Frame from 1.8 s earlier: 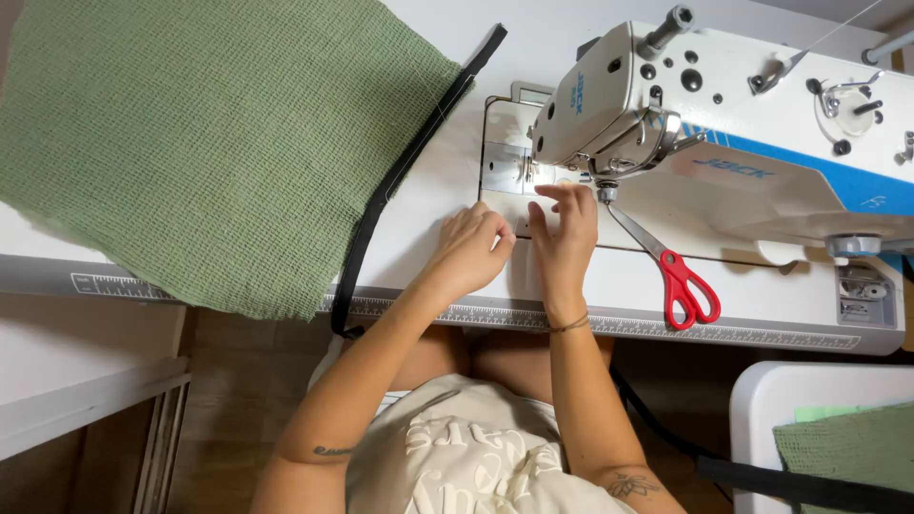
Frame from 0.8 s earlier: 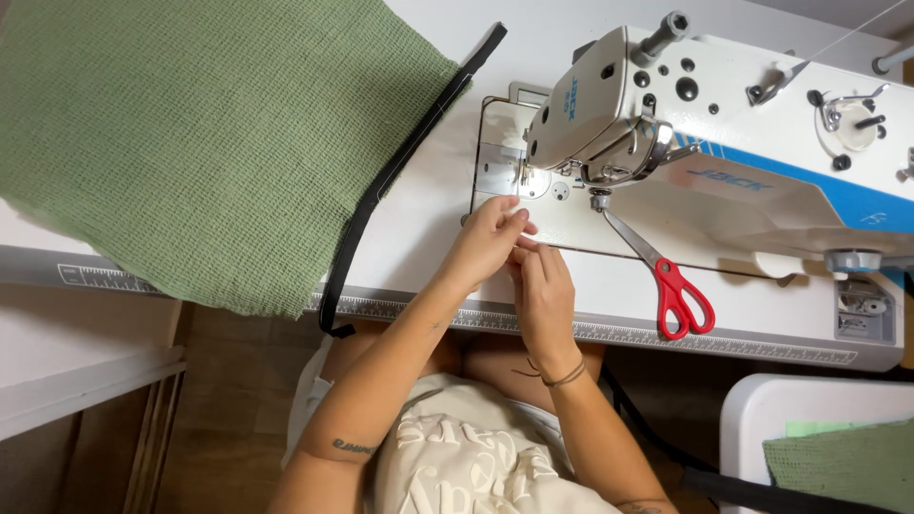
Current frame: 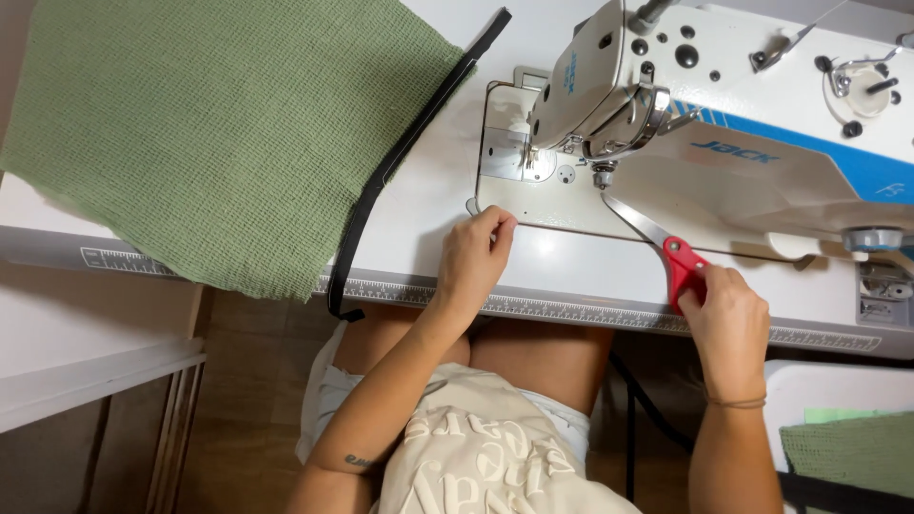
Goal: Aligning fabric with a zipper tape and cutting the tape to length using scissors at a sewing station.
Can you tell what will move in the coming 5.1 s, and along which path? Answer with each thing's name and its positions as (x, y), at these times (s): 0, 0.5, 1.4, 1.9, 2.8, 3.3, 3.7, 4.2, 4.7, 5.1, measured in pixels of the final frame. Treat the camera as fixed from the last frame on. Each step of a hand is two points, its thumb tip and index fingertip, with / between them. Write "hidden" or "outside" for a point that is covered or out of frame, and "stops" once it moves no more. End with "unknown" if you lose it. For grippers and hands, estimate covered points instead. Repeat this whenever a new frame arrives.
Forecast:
red-handled scissors: (676, 256) (588, 268) (642, 287) (711, 257) (719, 261) stops
green waffle fabric panel: (221, 131) (221, 131) (221, 131) (221, 131) (253, 158) (263, 152) (302, 161) (319, 161) (324, 163) (327, 165)
black zipper tape: (388, 163) (388, 163) (388, 163) (388, 163) (458, 171) (468, 165) (505, 165) (516, 170) stops
left hand: (509, 224)/(509, 232) (507, 222)/(506, 231) (495, 239)/(479, 254) (208, 357)/(152, 385) (427, 225)/(435, 191) (463, 245)/(469, 185) (483, 204)/(501, 179) (503, 181)/(514, 141) stops
right hand: (694, 294)/(706, 287) (593, 283)/(609, 305) (652, 328)/(691, 316) (720, 275)/(723, 275) (502, 177)/(524, 159) (575, 188)/(594, 176) (479, 243)/(487, 212) (484, 227)/(508, 188) (485, 228)/(513, 185) (523, 167)/(544, 174)

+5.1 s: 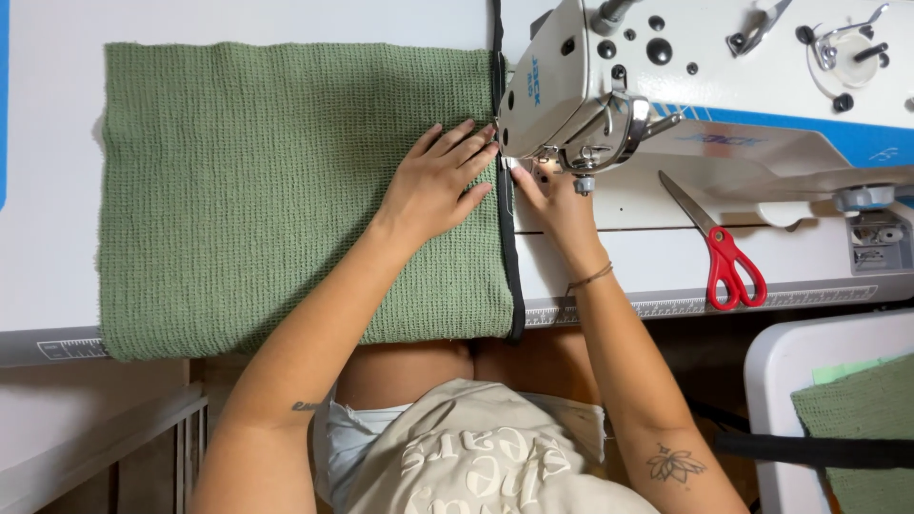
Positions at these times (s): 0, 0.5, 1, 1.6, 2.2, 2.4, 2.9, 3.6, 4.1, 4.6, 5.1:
red-handled scissors: (721, 243) (721, 243) (721, 243) (721, 243) (721, 243) (721, 243) (721, 243) (721, 243) (721, 243) (714, 242) (686, 207)
left hand: (490, 183)/(499, 144) (492, 184)/(502, 144) (490, 184)/(501, 146) (492, 180)/(500, 147) (493, 178)/(502, 143) (491, 177)/(498, 142) (497, 244)/(504, 198) (452, 211)/(447, 152) (494, 235)/(504, 192) stops
right hand: (507, 171)/(528, 174) (521, 175)/(525, 171) (539, 140)/(547, 130) (506, 230)/(507, 200) (512, 233)/(503, 200) (509, 231)/(504, 197) (492, 286)/(501, 244) (496, 294)/(493, 249) (519, 283)/(537, 239) (700, 276)/(761, 251) (731, 219)/(780, 202)

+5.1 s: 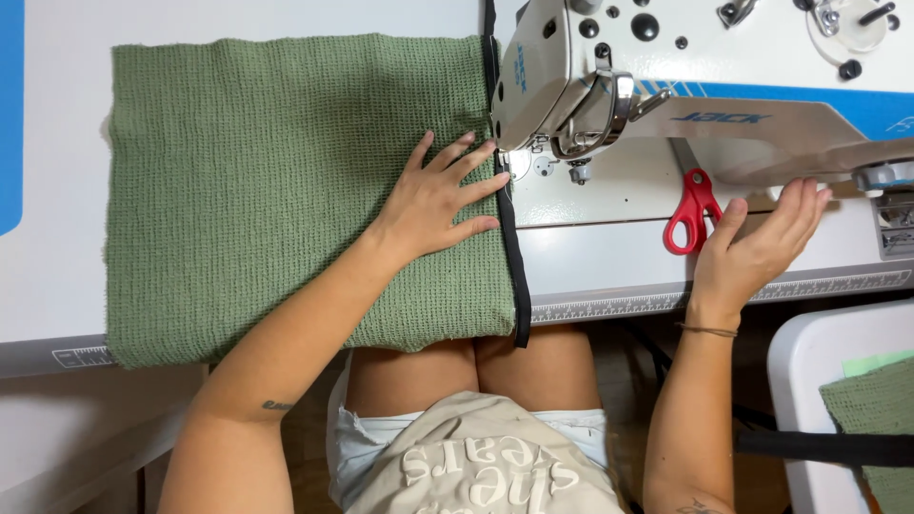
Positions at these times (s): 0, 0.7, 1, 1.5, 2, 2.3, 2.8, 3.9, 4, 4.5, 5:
black zipper tape: (501, 177) (501, 177) (498, 173) (500, 174) (500, 178) (501, 179) (498, 177) (506, 197) stops
left hand: (498, 224)/(507, 177) (499, 229)/(506, 178) (493, 242)/(496, 199) (486, 233)/(494, 194) (482, 223)/(493, 183) (481, 216)/(491, 174) (489, 281)/(496, 230) (502, 324)/(507, 258) (501, 324)/(503, 245) (495, 330)/(505, 258) (495, 330)/(506, 259)
right hand: (743, 201)/(796, 182) (632, 249)/(668, 208) (483, 292)/(492, 243) (488, 280)/(493, 235) (487, 272)/(492, 227) (491, 271)/(504, 232) (539, 333)/(524, 299) (530, 337)/(519, 329) (515, 337)/(500, 333) (503, 333)/(505, 335) (500, 330)/(502, 332)

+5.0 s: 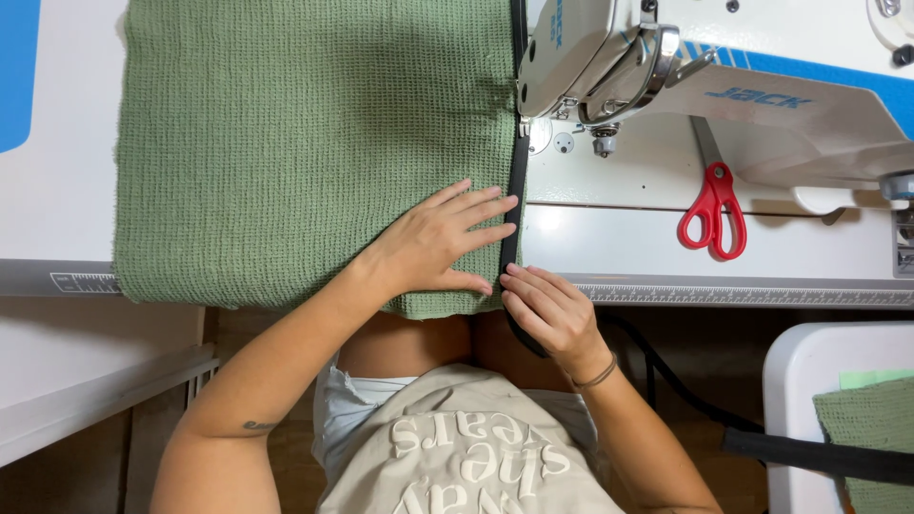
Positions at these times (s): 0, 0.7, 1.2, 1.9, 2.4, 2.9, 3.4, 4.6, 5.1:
green waffle fabric panel: (317, 137) (318, 129) (326, 128) (326, 124) (330, 111) (330, 89) (331, 68) (327, 40) (330, 50)
black zipper tape: (521, 151) (525, 144) (531, 139) (533, 148) (535, 133) (529, 100) (529, 67) (532, 50) (534, 52)
left hand: (495, 298)/(515, 228) (503, 222)/(505, 166) (413, 106)/(350, 48) (523, 234)/(525, 177) (525, 213)/(522, 157) (522, 176)/(524, 129) (521, 147)/(522, 106) (487, 221)/(496, 207) (507, 197)/(509, 171)
right hand: (501, 294)/(502, 298) (517, 301)/(506, 295) (521, 299)/(518, 295) (522, 304)/(518, 298) (529, 276)/(525, 272) (530, 242)/(523, 239) (530, 211)/(526, 209) (519, 215)/(508, 212) (539, 217)/(525, 215)

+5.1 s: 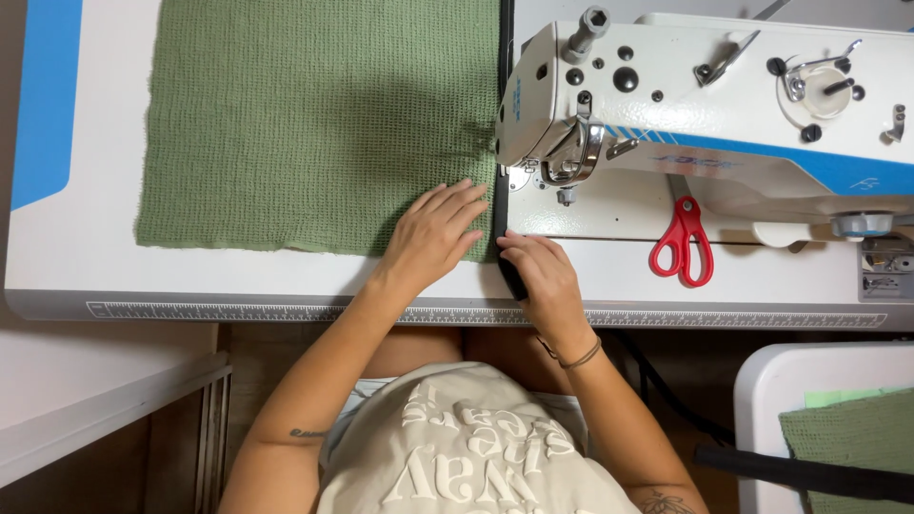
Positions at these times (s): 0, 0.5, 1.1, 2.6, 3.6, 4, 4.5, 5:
green waffle fabric panel: (323, 111) (318, 117) (316, 117) (317, 120) (322, 101) (324, 82) (321, 73) (318, 70)
black zipper tape: (503, 111) (498, 109) (499, 108) (501, 106) (502, 96) (504, 78) (505, 65) (504, 61)
left hand: (485, 233)/(487, 209) (482, 236)/(490, 215) (483, 212)/(498, 188) (488, 239)/(502, 204) (487, 212)/(498, 180) (483, 189)/(499, 162) (488, 176)/(488, 149) (478, 166)/(487, 173)
right hand: (510, 255)/(498, 253) (519, 224)/(508, 224) (494, 254)/(486, 252) (503, 272)/(494, 264) (512, 261)/(497, 241) (510, 243)/(496, 219) (509, 233)/(496, 195) (536, 231)/(532, 195)

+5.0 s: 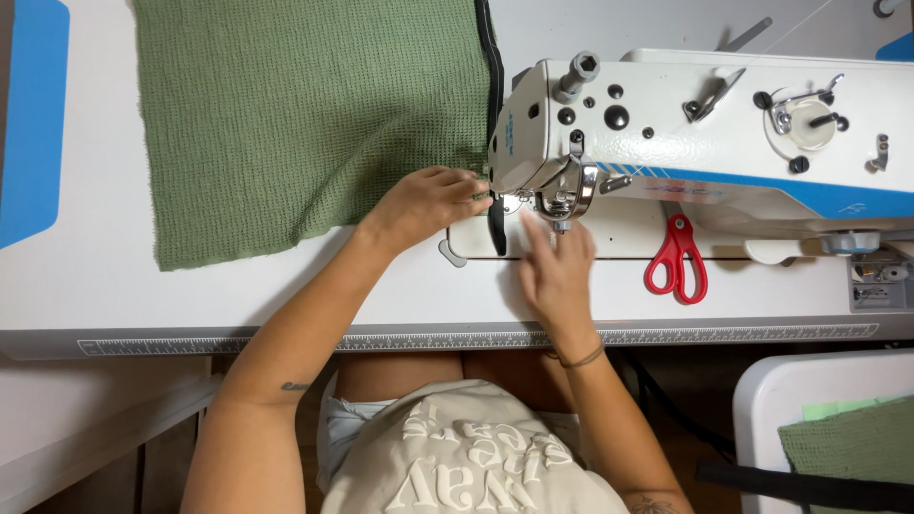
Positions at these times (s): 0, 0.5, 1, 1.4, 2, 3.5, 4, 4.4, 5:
red-handled scissors: (678, 234) (678, 234) (678, 234) (678, 234) (678, 234) (566, 349) (531, 319) (488, 302) (481, 311)
green waffle fabric panel: (311, 106) (309, 109) (307, 111) (310, 115) (311, 117) (306, 107) (299, 101) (276, 101) (283, 109)
black zipper tape: (496, 91) (492, 91) (489, 86) (492, 90) (493, 93) (484, 74) (480, 75) (457, 93) (462, 102)
left hand: (472, 194)/(482, 201) (461, 193)/(484, 196) (463, 190)/(484, 186) (460, 190)/(487, 192) (464, 194)/(486, 197) (464, 194)/(483, 185) (431, 194)/(433, 206) (408, 216)/(398, 232) (420, 224)/(407, 237)
right hand: (532, 255)/(526, 220) (716, 274)/(752, 253) (711, 268)/(751, 251) (720, 269)/(720, 252) (708, 273)/(725, 257) (584, 389)/(573, 408) (542, 330)/(546, 368) (495, 312)/(509, 349) (482, 340)/(500, 364)

